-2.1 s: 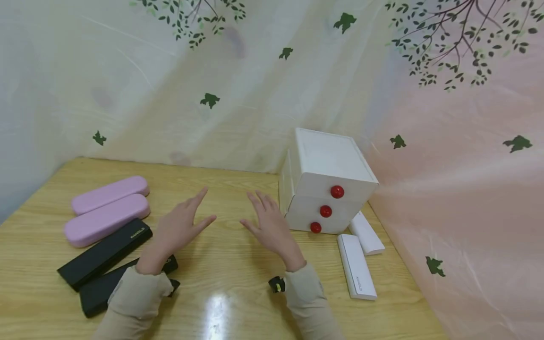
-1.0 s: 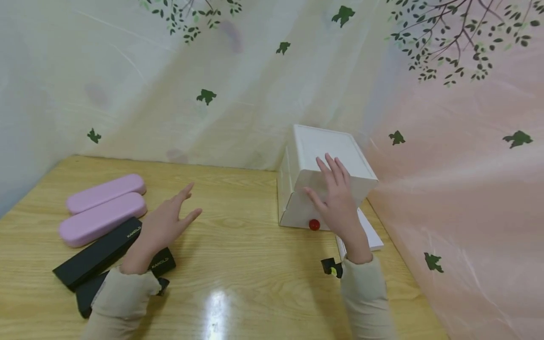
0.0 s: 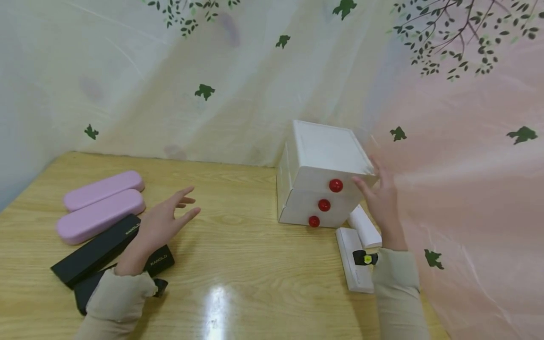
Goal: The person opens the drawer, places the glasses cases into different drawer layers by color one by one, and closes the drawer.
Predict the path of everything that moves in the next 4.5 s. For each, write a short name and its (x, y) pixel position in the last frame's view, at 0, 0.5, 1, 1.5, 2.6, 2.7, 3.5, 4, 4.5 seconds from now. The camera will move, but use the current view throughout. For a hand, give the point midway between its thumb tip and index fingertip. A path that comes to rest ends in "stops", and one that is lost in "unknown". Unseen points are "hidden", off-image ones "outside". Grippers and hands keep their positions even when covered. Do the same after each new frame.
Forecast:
white three-drawer cabinet: (324, 172) (323, 172) (324, 173) (317, 171) (278, 173) (273, 173) (243, 171) (236, 168) (233, 164)
white drawer with red knob: (335, 183) (335, 183) (335, 184) (325, 183) (284, 184) (278, 185) (244, 181) (237, 177) (234, 172)
left hand: (198, 197) (199, 197) (202, 197) (201, 197) (201, 197) (201, 197) (199, 194) (194, 190) (193, 186)
right hand: (363, 166) (365, 166) (367, 166) (360, 166) (322, 165) (316, 165) (285, 161) (277, 156) (274, 152)

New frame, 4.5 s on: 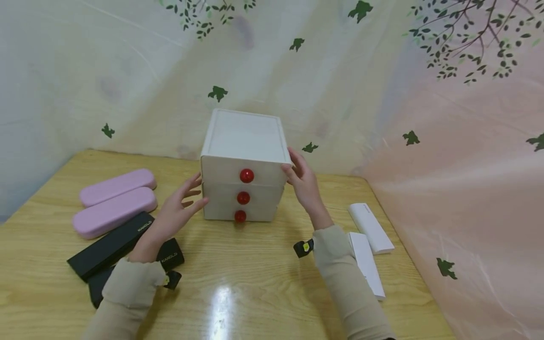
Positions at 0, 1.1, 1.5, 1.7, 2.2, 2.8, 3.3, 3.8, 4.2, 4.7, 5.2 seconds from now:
white drawer with red knob: (246, 173) (245, 172) (245, 172) (245, 172) (245, 172) (245, 172) (246, 173) (246, 178) (245, 183) (245, 190) (246, 201)
left hand: (205, 185) (229, 186) (242, 182) (246, 180) (247, 177) (247, 174) (247, 174) (247, 180) (246, 186) (246, 196) (246, 207)

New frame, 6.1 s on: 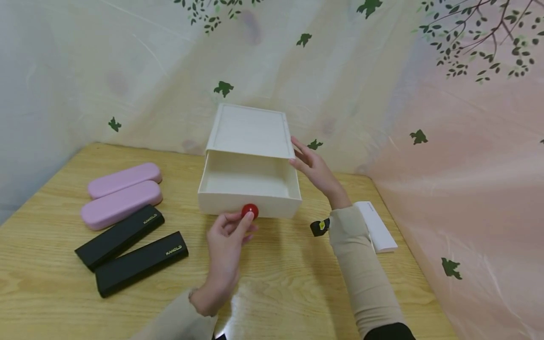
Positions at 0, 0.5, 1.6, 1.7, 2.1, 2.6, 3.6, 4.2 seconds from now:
left hand: (250, 213) (249, 214) (228, 221) (226, 223) (220, 233) (201, 236) (176, 245) (163, 251)

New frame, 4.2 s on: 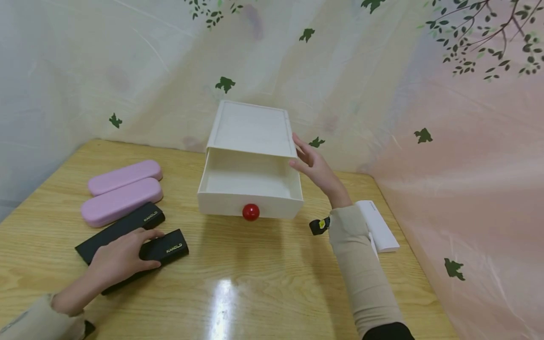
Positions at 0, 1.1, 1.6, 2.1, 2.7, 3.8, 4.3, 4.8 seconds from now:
black glasses case: (143, 261) (145, 267) (140, 250) (123, 187) (169, 155) (253, 169) (253, 177) (253, 179)
left hand: (164, 250) (160, 259) (157, 239) (151, 181) (189, 149) (268, 169) (266, 176) (266, 179)

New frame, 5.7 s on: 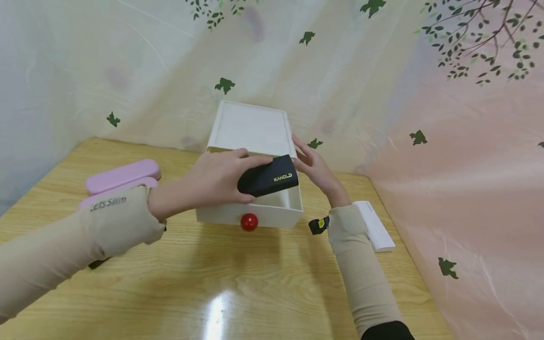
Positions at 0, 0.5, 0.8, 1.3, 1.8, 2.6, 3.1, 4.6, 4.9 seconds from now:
black glasses case: (251, 181) (248, 179) (246, 181) (246, 181) (248, 177) (252, 168) stops
left hand: (264, 181) (262, 179) (260, 181) (259, 183) (256, 182) (259, 167) (256, 169) (186, 178) (173, 195)

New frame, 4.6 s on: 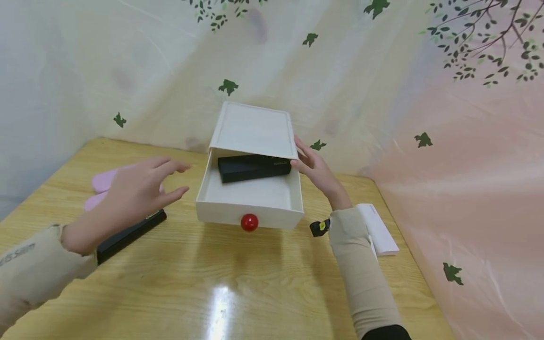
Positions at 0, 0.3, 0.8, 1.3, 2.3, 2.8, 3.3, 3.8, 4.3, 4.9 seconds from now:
black glasses case: (124, 233) (124, 233) (124, 233) (123, 233) (122, 233) (124, 230) (123, 203) (129, 183) (141, 167) (177, 163)
left hand: (189, 179) (175, 197) (162, 211) (150, 218) (142, 227) (142, 223) (142, 199) (149, 178) (163, 165) (201, 161)

